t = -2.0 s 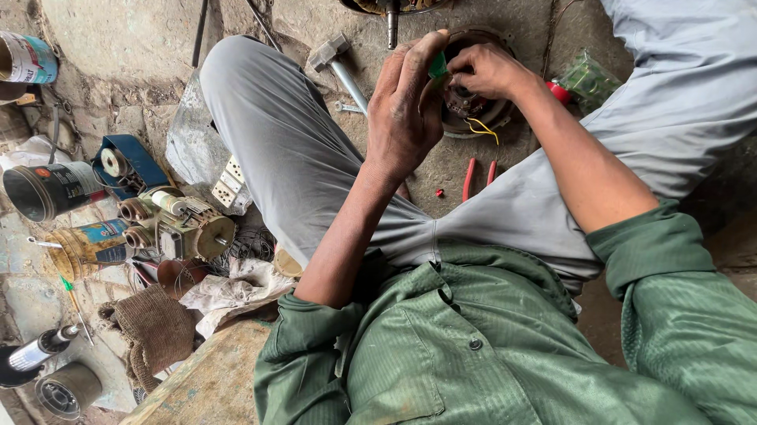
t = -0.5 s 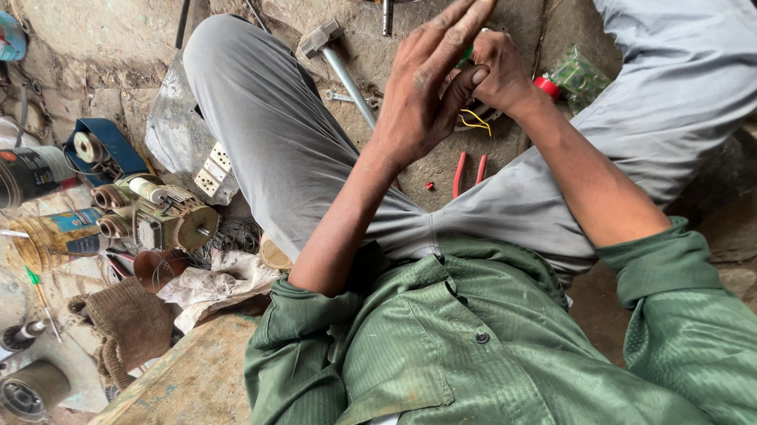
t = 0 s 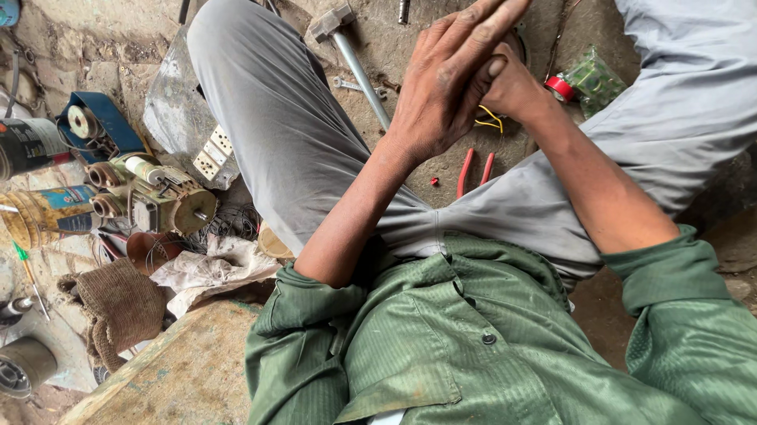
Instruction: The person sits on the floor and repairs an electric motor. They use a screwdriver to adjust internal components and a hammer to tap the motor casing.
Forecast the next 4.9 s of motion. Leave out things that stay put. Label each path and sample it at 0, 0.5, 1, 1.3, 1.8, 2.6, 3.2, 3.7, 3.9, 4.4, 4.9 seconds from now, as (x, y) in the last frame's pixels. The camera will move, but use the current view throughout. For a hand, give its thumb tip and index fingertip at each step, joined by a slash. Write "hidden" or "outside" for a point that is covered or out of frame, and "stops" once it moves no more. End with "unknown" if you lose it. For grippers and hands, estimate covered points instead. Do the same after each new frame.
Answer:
green-handled screwdriver: hidden hidden hidden hidden hidden outside (517, 18) (522, 36) (524, 42) (519, 41) hidden
round motor end cover with yellow wires: (511, 50) (500, 86) (497, 83) (486, 48) (482, 57) (504, 77) (502, 81) (502, 84) (505, 85) (504, 86) (443, 51)
left hand: (500, 59)/(504, 4) (495, 29)/(504, 32) (484, 41)/(483, 62) (503, 44)/(505, 53) (474, 34)/(484, 41) outside (543, 21)/(544, 1) (541, 28)/outside (526, 48)/outside (520, 51)/(549, 1) (524, 80)/(583, 7)
right hand: (454, 75)/(455, 60) (501, 73)/(513, 20) (502, 75)/(520, 19) (503, 71)/outside (504, 55)/outside (500, 55)/(493, 47) (502, 57)/(515, 48) (502, 59)/(511, 54) (511, 58)/(502, 51) (503, 59)/(498, 48) (519, 60)/(521, 41)

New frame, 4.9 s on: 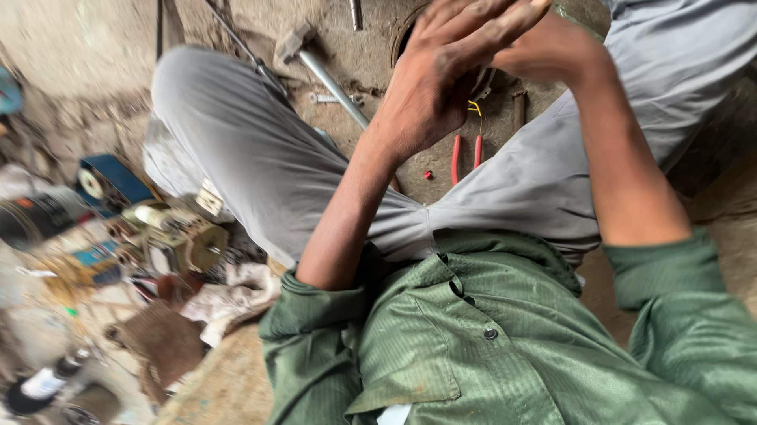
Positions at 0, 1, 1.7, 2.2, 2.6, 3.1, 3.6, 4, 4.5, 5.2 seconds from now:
green-handled screwdriver: hidden hidden hidden (510, 49) (487, 61) (461, 74) (438, 86) (421, 122) (420, 129) (419, 137)
round motor end cover with yellow wires: (414, 38) (414, 38) (414, 38) (414, 38) (414, 38) (414, 38) (444, 59) (447, 61) (446, 68) (440, 69)
left hand: (487, 78)/(529, 3) (527, 60)/outside (535, 63)/outside (532, 61)/outside (521, 61)/outside (520, 71)/(549, 1) (428, 112)/(418, 93) (401, 158)/(399, 134) (398, 170)/(397, 144) (398, 174)/(394, 153)
right hand: (485, 54)/(484, 35) (483, 53)/(495, 24) (483, 48)/(496, 24) (484, 55)/(494, 34) (480, 52)/(496, 46) (490, 56)/(504, 29) (469, 70)/(492, 11) (469, 65)/(495, 2) (462, 81)/(495, 11) (462, 74)/(488, 13)

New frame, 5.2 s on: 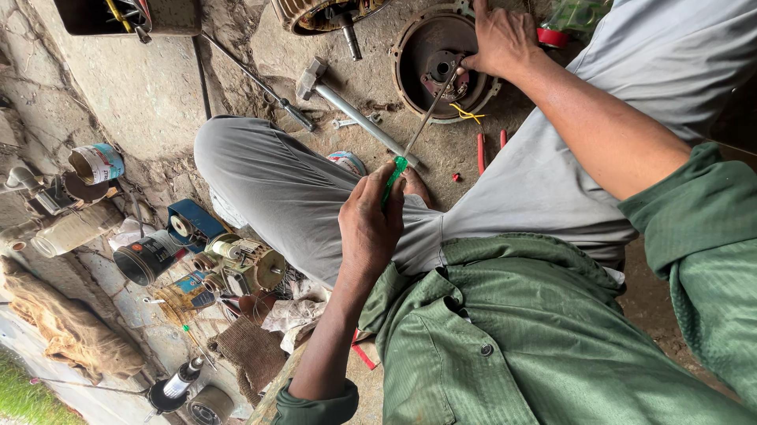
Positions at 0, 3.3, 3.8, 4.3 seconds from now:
green-handled screwdriver: (413, 142) (392, 136) stops
left hand: (399, 180)/(392, 161) (366, 181)/(368, 157) (368, 181)/(368, 159) (359, 179)/(369, 152)

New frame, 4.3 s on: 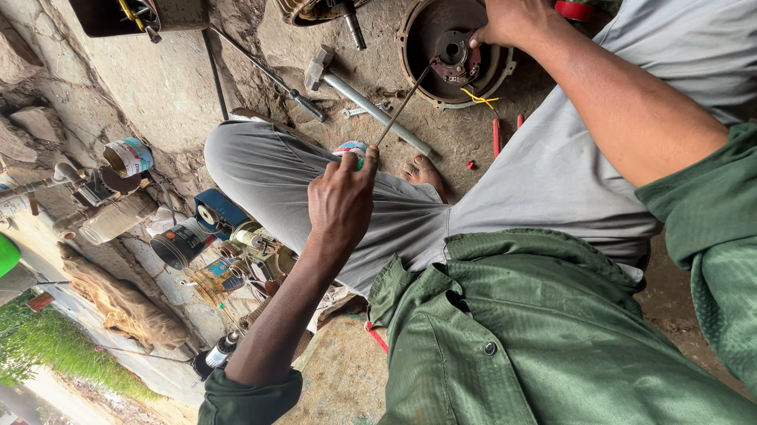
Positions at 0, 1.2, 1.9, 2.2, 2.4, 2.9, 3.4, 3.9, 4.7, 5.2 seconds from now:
green-handled screwdriver: (388, 129) (397, 120) (383, 101) (378, 134) (357, 159) (207, 126) (194, 120) stops
round motor end cover with yellow wires: (455, 50) (457, 50) (458, 48) (456, 52) (456, 47) (465, 41) (464, 28) (453, 20) (429, 50) (460, 61)
left hand: (360, 173)/(369, 145) (375, 170)/(378, 139) (358, 131)/(362, 143) (369, 132)/(366, 120) (337, 148)/(340, 136) (216, 132)/(212, 121) (356, 98)/(366, 75) (438, 74)/(429, 64) (434, 100)/(427, 99) (414, 22)/(405, 23)
right hand: (471, 44)/(485, 6) (475, 42)/(489, 4) (474, 38)/(495, 8) (475, 47)/outside (474, 44)/outside (481, 37)/outside (489, 53)/(489, 45) (504, 37)/(503, 30) outside outside

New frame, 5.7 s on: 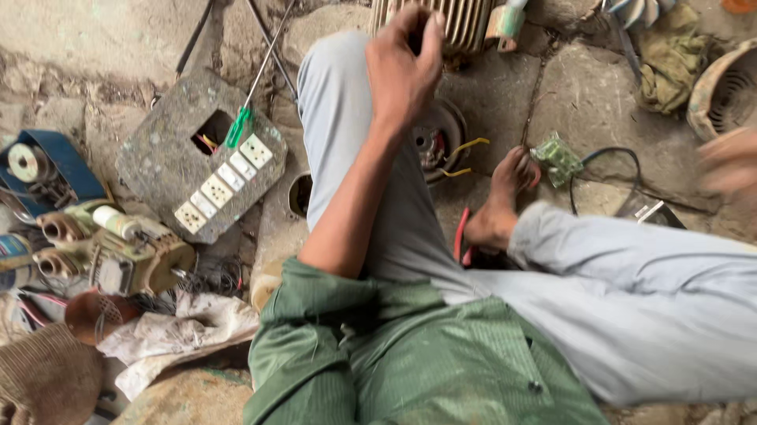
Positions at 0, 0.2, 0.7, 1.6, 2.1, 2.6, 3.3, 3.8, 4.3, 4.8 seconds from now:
round motor end cover with yellow wires: (435, 142) (435, 142) (435, 142) (435, 142) (435, 142) (435, 142) (435, 142) (435, 142) (476, 180) (481, 199)
ribbed electric motor body with shaft: (447, 24) (447, 24) (447, 24) (447, 24) (447, 24) (447, 24) (447, 24) (495, 96) (537, 147) (537, 147)
left hand: (437, 19)/(432, 27) (418, 23)/(417, 30) (321, 291)/(326, 276) outside (491, 314)/(480, 307) (505, 300)/(495, 286) (504, 282)/(491, 269) (482, 253)/(470, 243) (447, 200)/(438, 182) (452, 212)/(438, 205)
right hand: (615, 206)/(617, 170) (606, 212)/(602, 159) (579, 182)/(548, 109) (568, 136)/(554, 88) (627, 97)/(626, 55) (636, 83)/(637, 48) (600, 42)/(600, 12) (594, 35)/(599, 6) unknown

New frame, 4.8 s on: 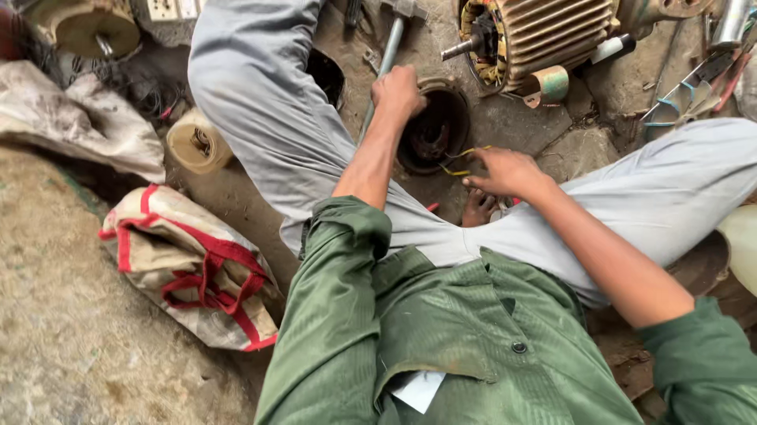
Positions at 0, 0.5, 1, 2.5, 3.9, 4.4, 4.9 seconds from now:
round motor end cover with yellow wires: (431, 125) (414, 78) (404, 83) stops
left hand: (416, 94)/(408, 81) (386, 61)/(366, 53) (433, 94)/(435, 88) (473, 89)/(479, 78) (474, 83)/(490, 64) (477, 83)/(491, 70) (480, 86)/(493, 69)
right hand: (468, 181)/(473, 152) (468, 127)/(475, 117) (484, 119)/(485, 117) (508, 110)/(508, 111) (512, 96)/(533, 93) (507, 94)/(519, 96) (500, 99)/(506, 102)

